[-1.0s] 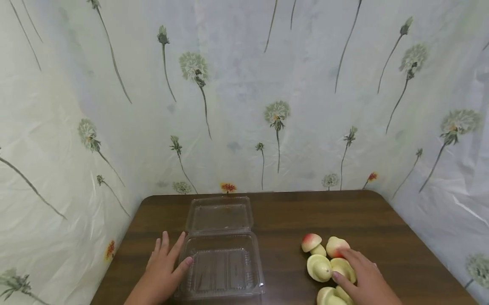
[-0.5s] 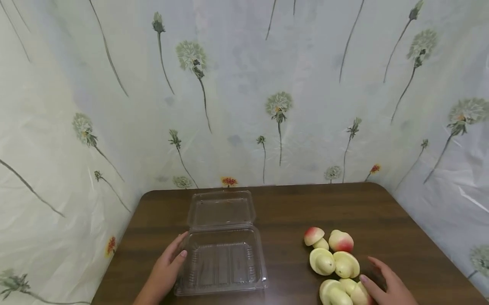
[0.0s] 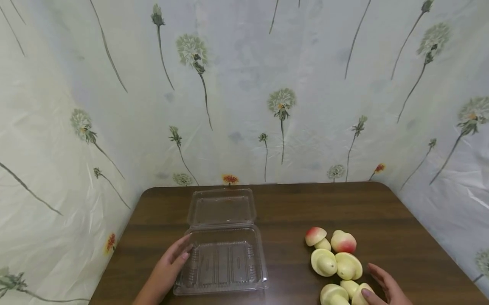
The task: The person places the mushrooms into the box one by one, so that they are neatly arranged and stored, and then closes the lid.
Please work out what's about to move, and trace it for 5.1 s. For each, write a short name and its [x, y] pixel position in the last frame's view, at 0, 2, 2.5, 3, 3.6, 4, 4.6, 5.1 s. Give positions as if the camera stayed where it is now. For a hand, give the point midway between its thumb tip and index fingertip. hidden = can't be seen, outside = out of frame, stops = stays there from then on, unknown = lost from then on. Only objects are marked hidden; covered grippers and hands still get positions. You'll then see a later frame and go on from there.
cream toy mushroom with red-tipped cap: [359, 293] hidden hidden [361, 283] [359, 280] [344, 278] [323, 274] [309, 269]

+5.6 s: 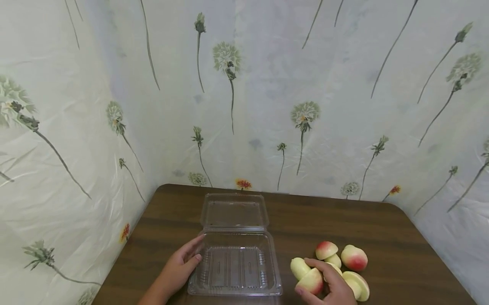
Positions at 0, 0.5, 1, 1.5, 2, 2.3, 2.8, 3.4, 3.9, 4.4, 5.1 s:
cream toy mushroom with red-tipped cap: [307, 277] [289, 275] [276, 272] [265, 272] [251, 271] [248, 273] [238, 273] [228, 273] [223, 272] [217, 270] [215, 270]
right hand: [307, 269] [290, 268] [278, 266] [267, 268] [254, 268] [250, 270] [241, 270] [231, 272] [226, 270] [221, 268] [220, 268]

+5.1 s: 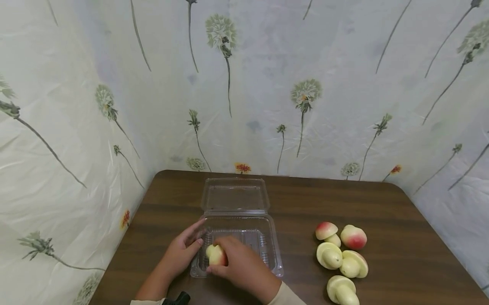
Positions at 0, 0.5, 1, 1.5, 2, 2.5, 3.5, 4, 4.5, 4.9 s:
right hand: [221, 253] [220, 257] [220, 258] [221, 258] [221, 257] [222, 250] [237, 259] [250, 270] [267, 271] [286, 266]

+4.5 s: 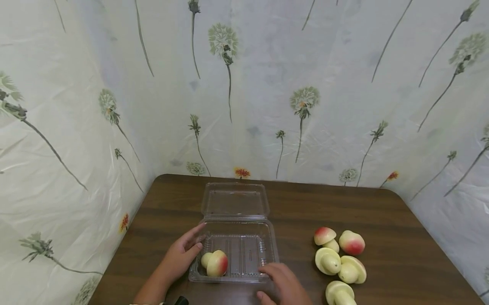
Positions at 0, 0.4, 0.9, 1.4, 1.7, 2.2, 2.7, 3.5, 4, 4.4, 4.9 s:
cream toy mushroom with red-tipped cap: [340, 294] [340, 294] [340, 294] [340, 294] [340, 294] [336, 293] [334, 296] [322, 294] [314, 291] [312, 287] [308, 280]
right hand: [266, 275] [285, 270] [305, 264] [323, 266] [331, 274] [331, 281] [330, 285] [320, 283] [312, 280] [311, 275] [308, 271]

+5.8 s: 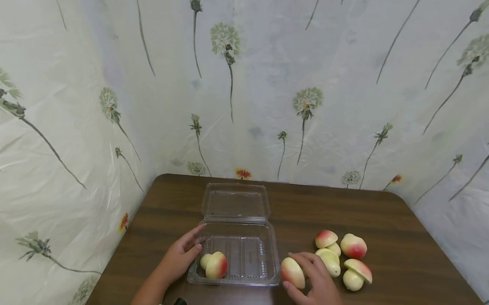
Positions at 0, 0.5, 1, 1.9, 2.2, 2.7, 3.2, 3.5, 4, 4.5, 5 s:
cream toy mushroom with red-tipped cap: [293, 274] [283, 272] [273, 270] [260, 265] [253, 263] [246, 262] [241, 259] [240, 261] [238, 263] stops
right hand: [294, 264] [285, 264] [276, 265] [262, 261] [257, 260] [253, 260] [247, 259] [246, 260] [243, 261] [242, 262] [240, 258]

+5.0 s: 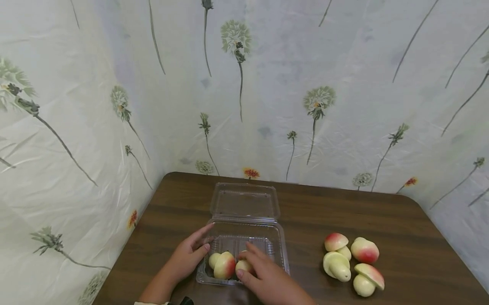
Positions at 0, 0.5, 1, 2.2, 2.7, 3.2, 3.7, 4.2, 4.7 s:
right hand: [248, 260] [250, 255] [248, 257] [259, 251] [280, 243] [300, 240] [315, 241] [334, 241] [336, 246]

